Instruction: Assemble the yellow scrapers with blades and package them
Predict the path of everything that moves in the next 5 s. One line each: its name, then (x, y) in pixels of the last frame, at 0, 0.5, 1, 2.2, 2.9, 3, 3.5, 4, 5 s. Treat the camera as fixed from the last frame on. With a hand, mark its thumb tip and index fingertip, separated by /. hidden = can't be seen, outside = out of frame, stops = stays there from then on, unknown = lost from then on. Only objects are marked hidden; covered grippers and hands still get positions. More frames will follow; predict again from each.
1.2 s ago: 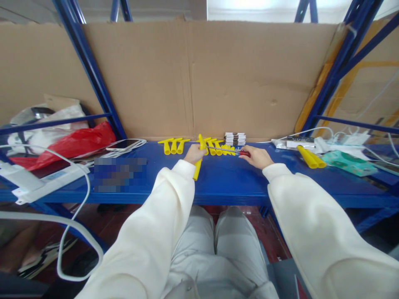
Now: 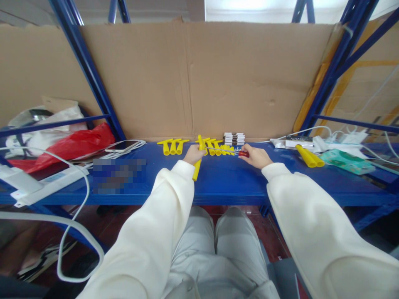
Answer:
yellow T-shaped scraper: (199, 159) (199, 159) (199, 159) (199, 159) (200, 159) (200, 159) (200, 154) (207, 151) (211, 153)
left hand: (204, 153)/(205, 153) (204, 153)/(205, 153) (204, 152)/(204, 153) (204, 153)/(205, 154) (205, 153)/(205, 153) (205, 152)/(206, 152) (207, 147)/(206, 134) (209, 154)/(216, 145) (211, 156)/(218, 149)
right hand: (240, 155)/(241, 151) (240, 155)/(241, 152) (240, 154)/(241, 154) (240, 155)/(241, 153) (240, 156)/(241, 154) (240, 156)/(241, 155) (239, 159)/(240, 160) (239, 154)/(237, 156) unknown

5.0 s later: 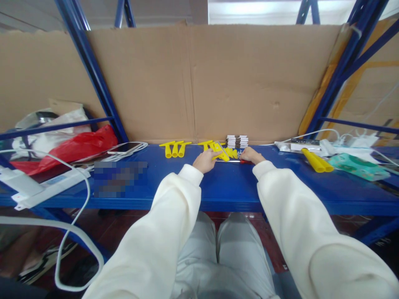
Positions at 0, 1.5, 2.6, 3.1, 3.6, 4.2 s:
left hand: (215, 159)/(221, 152) (215, 158)/(222, 155) (214, 159)/(222, 154) (215, 160)/(222, 152) (213, 160)/(226, 151) (218, 152)/(215, 137)

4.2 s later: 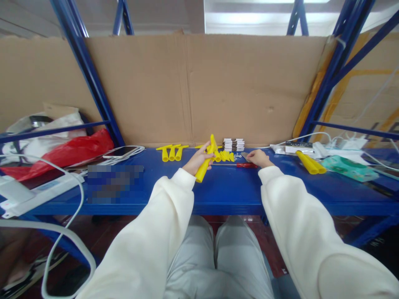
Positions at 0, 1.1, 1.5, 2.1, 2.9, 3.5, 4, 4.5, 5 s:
left hand: (214, 155)/(211, 140) (218, 161)/(218, 150) (219, 161)/(220, 149) (219, 162)/(219, 150) (218, 161)/(220, 150) (217, 160)/(221, 147) (218, 160)/(220, 147) (213, 153)/(210, 140) (212, 154)/(208, 142)
right hand: (247, 158)/(245, 159) (240, 158)/(238, 159) (237, 154)/(236, 155) (237, 160)/(236, 162) (235, 156)/(235, 159) (221, 145)/(223, 148) (220, 147)/(226, 146) (239, 166)/(243, 166) (240, 166)/(240, 166)

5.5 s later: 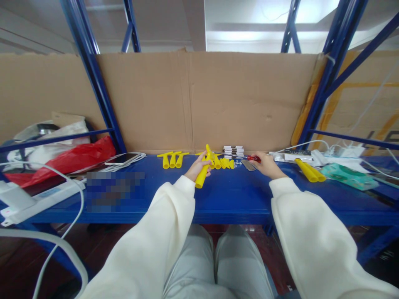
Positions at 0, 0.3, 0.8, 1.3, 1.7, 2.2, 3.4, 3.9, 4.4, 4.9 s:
right hand: (250, 160)/(249, 158) (250, 160)/(249, 158) (250, 160)/(249, 158) (250, 159)/(249, 157) (249, 159)/(248, 157) (247, 164)/(248, 161) stops

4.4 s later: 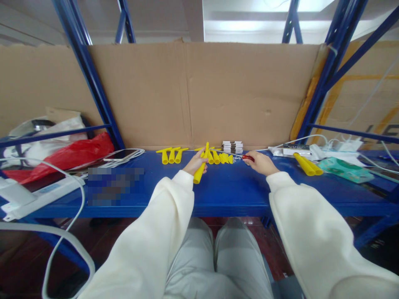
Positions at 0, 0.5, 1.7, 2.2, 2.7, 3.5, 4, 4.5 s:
red-handled screwdriver: (234, 154) (234, 155) (234, 155) (234, 156) (234, 158) (237, 168) stops
left hand: (209, 160)/(205, 148) (209, 161)/(205, 147) (208, 160)/(205, 147) (209, 161)/(206, 147) (207, 159)/(202, 147) (212, 163)/(209, 153) (201, 158)/(203, 151) (200, 158)/(202, 152)
right hand: (243, 158)/(244, 159) (243, 158)/(244, 159) (243, 159)/(244, 156) (243, 160)/(245, 161) (244, 163)/(244, 163) (240, 168)/(242, 166) (244, 151)/(242, 151) unknown

